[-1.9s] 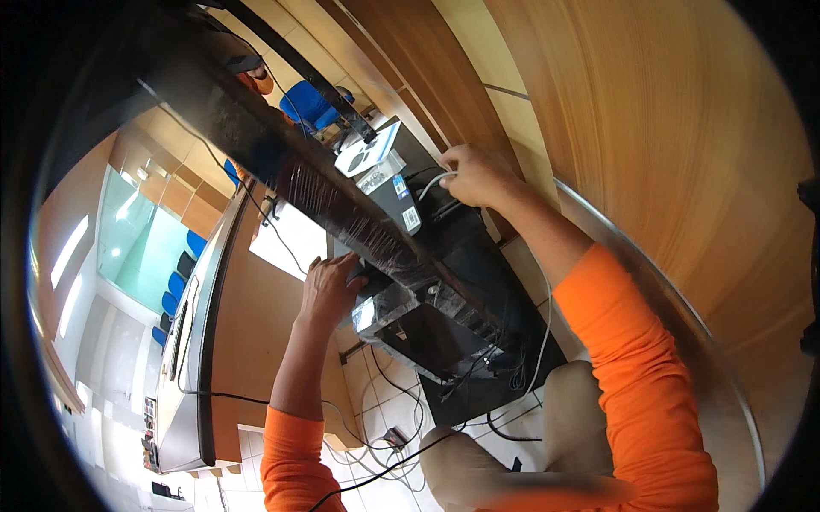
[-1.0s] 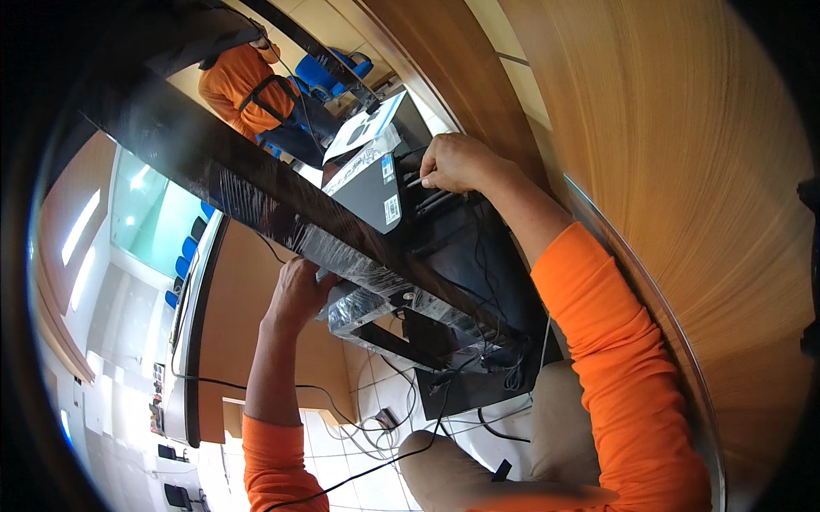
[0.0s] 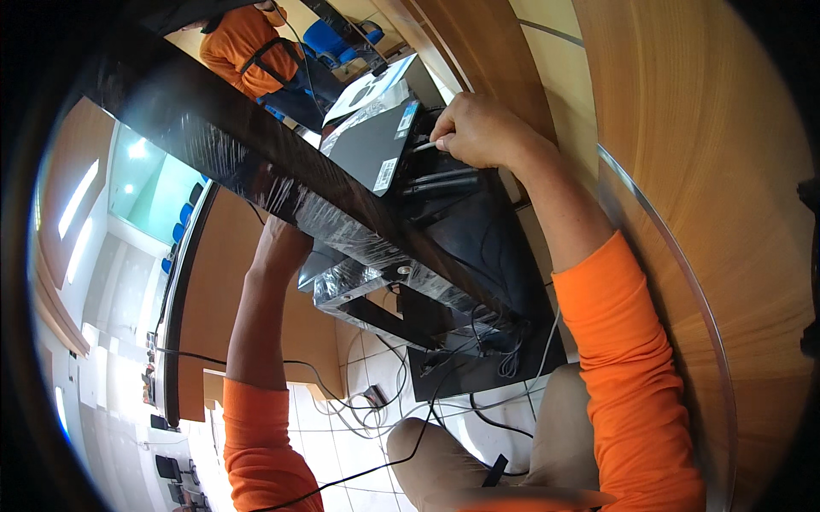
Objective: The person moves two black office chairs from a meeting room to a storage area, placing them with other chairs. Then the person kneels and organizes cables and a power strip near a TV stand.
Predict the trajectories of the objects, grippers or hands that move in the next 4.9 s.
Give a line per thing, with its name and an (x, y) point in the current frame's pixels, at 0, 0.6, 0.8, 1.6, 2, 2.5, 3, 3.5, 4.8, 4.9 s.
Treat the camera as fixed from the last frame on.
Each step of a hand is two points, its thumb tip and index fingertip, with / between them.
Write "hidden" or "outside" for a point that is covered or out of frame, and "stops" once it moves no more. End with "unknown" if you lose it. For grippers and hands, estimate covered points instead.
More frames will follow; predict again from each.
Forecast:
gray network cable: (553, 330) (551, 296) (548, 293) (544, 285) (544, 284) (543, 270) (546, 281) (545, 293) (542, 354) (541, 352)
black mini PC with stickers: (373, 148) (379, 145) (387, 143) (389, 137) (393, 138) (401, 132) stops
left hand: (310, 219)/(320, 196) (314, 218)/(328, 209) (314, 219)/(326, 214) (342, 202)/(346, 189) (352, 194)/(351, 188) stops
right hand: (444, 147)/(442, 142) (429, 150)/(427, 143) (427, 152)/(422, 145) (427, 145)/(432, 147) (432, 150)/(437, 149) (436, 149)/(444, 146) (430, 152)/(435, 150) (436, 144)/(442, 146) (426, 147)/(429, 150) (427, 146)/(429, 150)

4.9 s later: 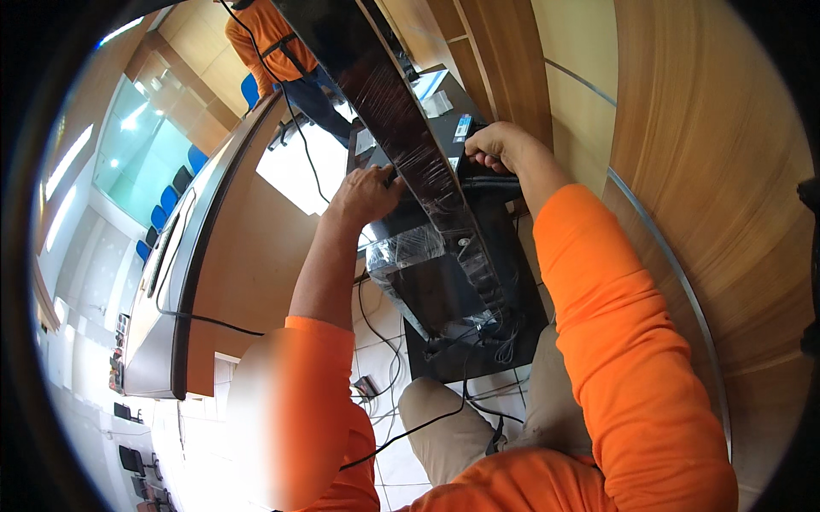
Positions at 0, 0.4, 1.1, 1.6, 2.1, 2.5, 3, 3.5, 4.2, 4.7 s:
gray network cable: (553, 320) (558, 283) (559, 273) (555, 242) (555, 242) (555, 242) (555, 242) (555, 242) (545, 236) (552, 322)
black mini PC with stickers: (447, 136) (448, 136) (445, 138) (442, 138) (430, 146) (426, 147) (433, 146) (441, 143) (426, 149) (439, 145)
left hand: (402, 175)/(392, 177) (402, 177)/(392, 178) (397, 180)/(388, 179) (393, 186)/(390, 184) (408, 208)/(403, 194) (404, 204)/(403, 168) (393, 195)/(393, 170) (397, 185)/(382, 176) (380, 181)/(388, 167) (407, 193)/(405, 176)
right hand: (467, 152)/(471, 155) (470, 156)/(476, 156) (472, 158)/(474, 148) (494, 140)/(491, 135) (495, 154)/(491, 147) (489, 155)/(486, 149) (491, 156)/(489, 150) (491, 159)/(489, 153) (490, 165)/(492, 164) (467, 169)/(478, 175)

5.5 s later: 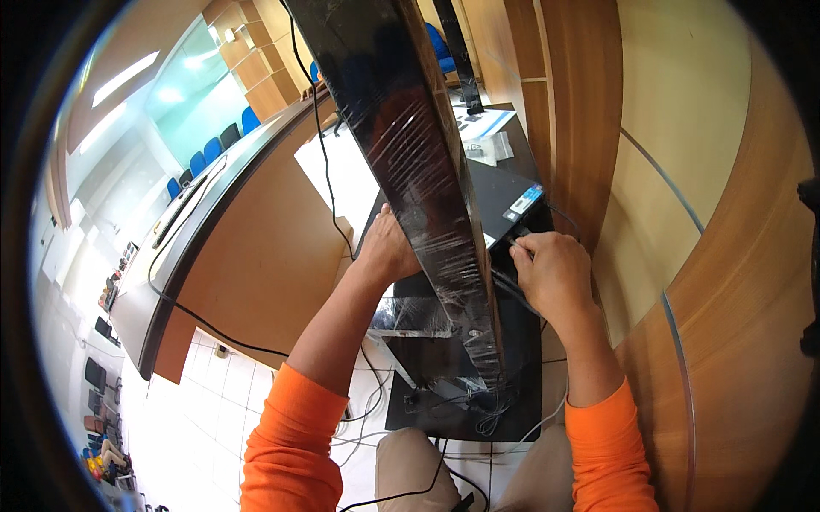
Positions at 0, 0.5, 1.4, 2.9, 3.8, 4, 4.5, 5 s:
gray network cable: (548, 417) (545, 415) (557, 400) (568, 388) (584, 404) (587, 409) (568, 444) (504, 483)
black mini PC with stickers: (497, 202) (498, 194) (501, 198) (501, 210) (500, 205) (499, 202) (501, 223) (501, 223)
left hand: (441, 237)/(443, 221) (451, 241)/(445, 228) (450, 248)/(439, 211) (451, 227)/(434, 204) (447, 223)/(435, 199) (453, 225)/(437, 195) (436, 228)/(420, 193) (370, 442)/(373, 427)
right hand: (516, 247)/(521, 247) (521, 251)/(525, 252) (520, 252)/(523, 237) (521, 248)/(524, 246) (553, 249)/(560, 238) (565, 270)/(572, 253) (572, 318)/(571, 295) (717, 446)/(695, 447)

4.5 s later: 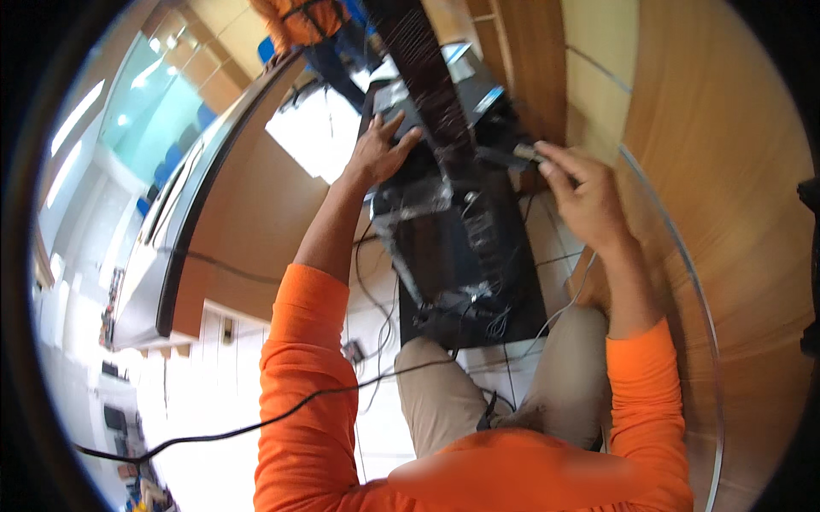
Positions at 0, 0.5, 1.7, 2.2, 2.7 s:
gray network cable: (577, 292) (515, 329) hidden (380, 499) (441, 409)
left hand: (419, 134)/(399, 113) (394, 344)/(393, 332) (431, 391)/(428, 390) (365, 397)/(362, 406) (368, 388)/(371, 388)
right hand: (547, 166)/(541, 150) (682, 173)/(648, 141) unknown

